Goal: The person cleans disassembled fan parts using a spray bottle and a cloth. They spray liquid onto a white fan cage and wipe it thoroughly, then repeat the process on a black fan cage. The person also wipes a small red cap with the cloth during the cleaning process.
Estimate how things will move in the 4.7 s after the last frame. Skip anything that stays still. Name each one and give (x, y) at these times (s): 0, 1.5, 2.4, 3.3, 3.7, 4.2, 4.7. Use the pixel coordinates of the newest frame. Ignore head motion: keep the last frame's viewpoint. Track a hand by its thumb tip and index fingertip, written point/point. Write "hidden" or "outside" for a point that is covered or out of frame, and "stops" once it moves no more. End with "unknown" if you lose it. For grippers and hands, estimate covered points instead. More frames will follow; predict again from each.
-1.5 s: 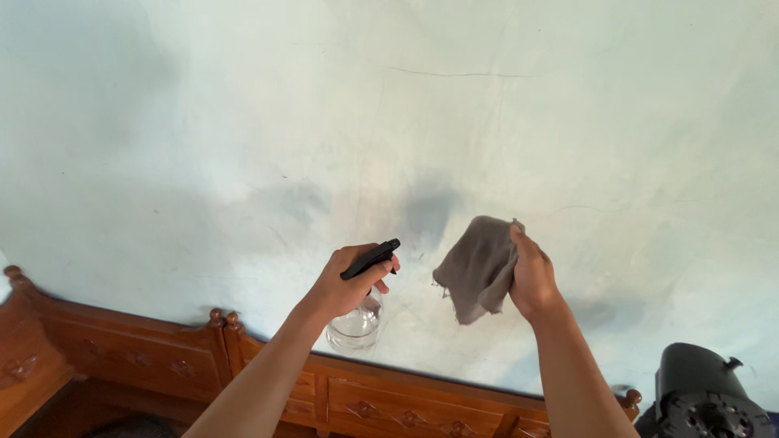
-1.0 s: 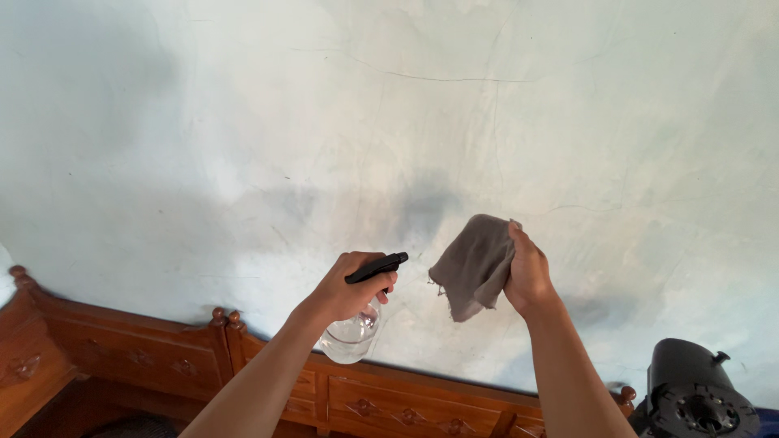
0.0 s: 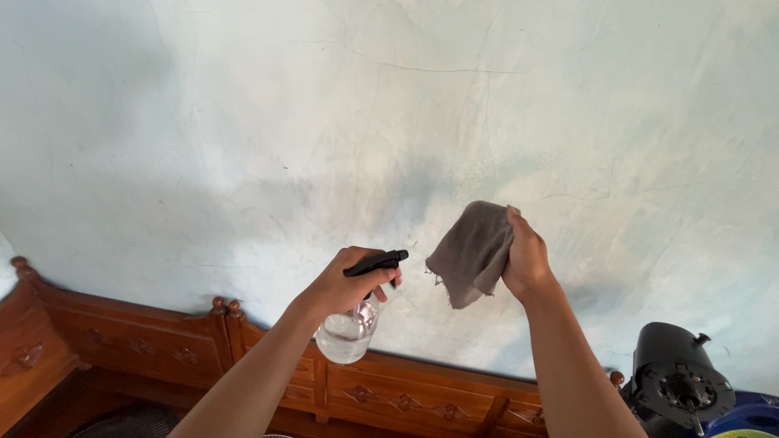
clear spray bottle with black nozzle: (349, 318) (352, 314) (352, 359) (362, 414) (363, 423) (359, 432) outside
grey cloth: hidden (471, 253) (440, 311) (405, 386) (407, 398) (407, 398) (389, 376)
left hand: (395, 272)/(395, 280) (387, 266)/(393, 271) (358, 330)/(360, 314) (367, 411)/(362, 402) (368, 426)/(365, 424) outside/(348, 427) outside/(246, 432)

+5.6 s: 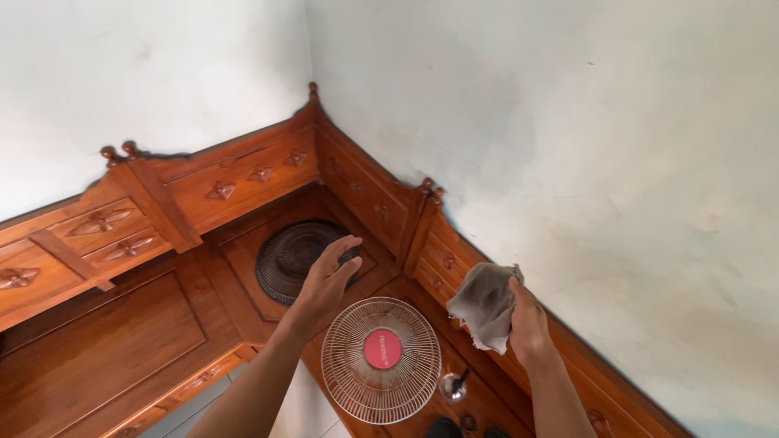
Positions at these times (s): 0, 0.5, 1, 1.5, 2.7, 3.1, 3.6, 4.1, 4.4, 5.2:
grey cloth: (486, 303) (404, 261) (355, 236) (350, 216) (353, 248) (366, 266) (374, 274) (377, 275) (375, 270) (365, 197)
black fan cage: (304, 262) (304, 262) (304, 262) (304, 262) (304, 262) (304, 262) (330, 277) (332, 278) (329, 274) (303, 199)
left hand: (356, 261)/(360, 243) (282, 232)/(287, 218) (237, 211)/(243, 200) (244, 201)/(246, 192) (277, 247)/(277, 242) (289, 270)/(286, 267) (296, 279)/(284, 276) (295, 279)/(285, 277) (291, 279)/(282, 275) (247, 203)/(233, 193)
right hand: (516, 278)/(501, 286) (425, 236)/(419, 246) (372, 211)/(369, 222) (365, 196)/(355, 205) (362, 237)/(365, 242) (369, 258)/(375, 261) (376, 270)/(380, 271) (378, 270)/(379, 269) (375, 266)/(378, 264) (367, 193)/(369, 186)

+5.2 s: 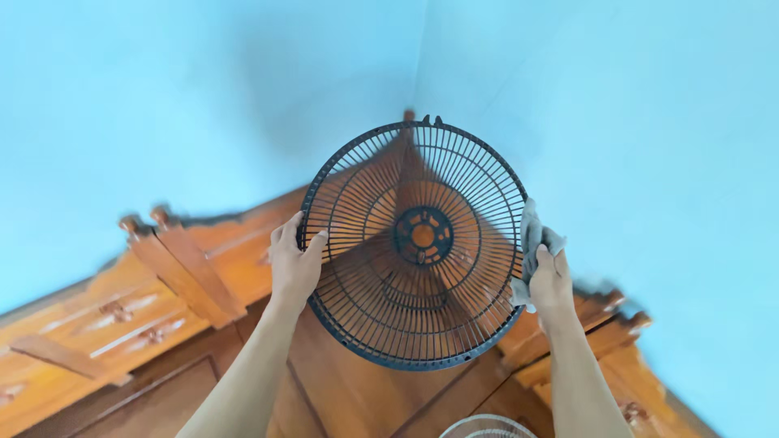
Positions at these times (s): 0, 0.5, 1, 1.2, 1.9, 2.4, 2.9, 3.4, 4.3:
grey cloth: (533, 252) (773, 227) outside outside outside hidden hidden hidden hidden
black fan cage: (420, 241) (716, 188) hidden hidden hidden hidden hidden hidden hidden
left hand: (322, 235)/(299, 214) (356, 142)/(307, 98) (397, 56)/(330, 2) (418, 48)/outside (749, 173)/(674, 102) outside unknown
right hand: (543, 247)/(539, 231) outside outside outside outside unknown

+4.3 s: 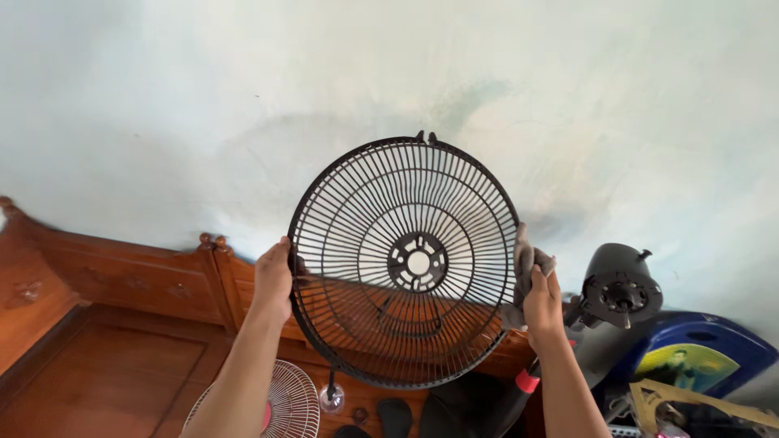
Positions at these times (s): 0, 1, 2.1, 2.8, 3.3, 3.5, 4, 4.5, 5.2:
grey cloth: (525, 274) (453, 208) (427, 243) (456, 202) (507, 205) (473, 222) (443, 227) (459, 221) (459, 208)
black fan cage: (411, 262) (439, 275) (432, 276) (415, 281) (424, 277) (432, 266) (417, 255) (418, 252) (408, 245)
left hand: (283, 238)/(299, 254) (324, 231)/(337, 253) (314, 228)/(331, 254) (291, 222)/(307, 250) (299, 222)/(305, 255) (305, 221)/(327, 239) (288, 226)/(312, 233) (294, 222)/(319, 231) (278, 222)/(304, 229)
right hand: (538, 268)/(531, 255) (394, 213)/(389, 180) (378, 251)/(376, 211) (478, 193)/(476, 169) (485, 180)/(488, 153) (406, 199)/(406, 163) (392, 243)/(401, 207) (441, 221)/(433, 199) (470, 212)/(460, 190)

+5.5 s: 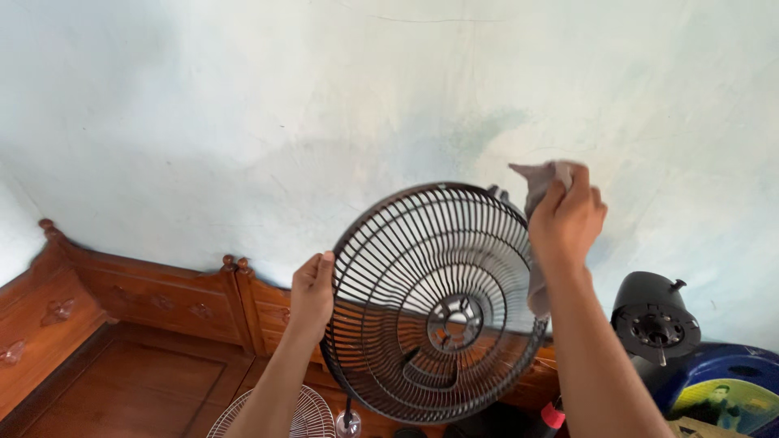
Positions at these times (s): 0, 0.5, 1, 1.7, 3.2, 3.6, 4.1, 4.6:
grey cloth: (543, 201) (498, 251) (506, 237) (549, 267) (511, 234) (503, 232) (530, 237) (497, 221)
black fan cage: (443, 308) (436, 299) (435, 291) (426, 284) (429, 282) (420, 258) (405, 257) (409, 275)
left hand: (327, 250)/(332, 283) (316, 249)/(333, 270) (307, 251)/(326, 271) (297, 253)/(321, 258) (298, 253)/(324, 261) (285, 254)/(309, 264) (268, 282)/(291, 280) (260, 243)/(261, 233)
right hand: (563, 182)/(560, 171) (452, 250)/(436, 220) (502, 222)/(493, 221) (604, 236)/(586, 227) (485, 224)/(503, 190) (503, 241)/(512, 207) (551, 226)/(532, 222) (517, 198)/(512, 194)

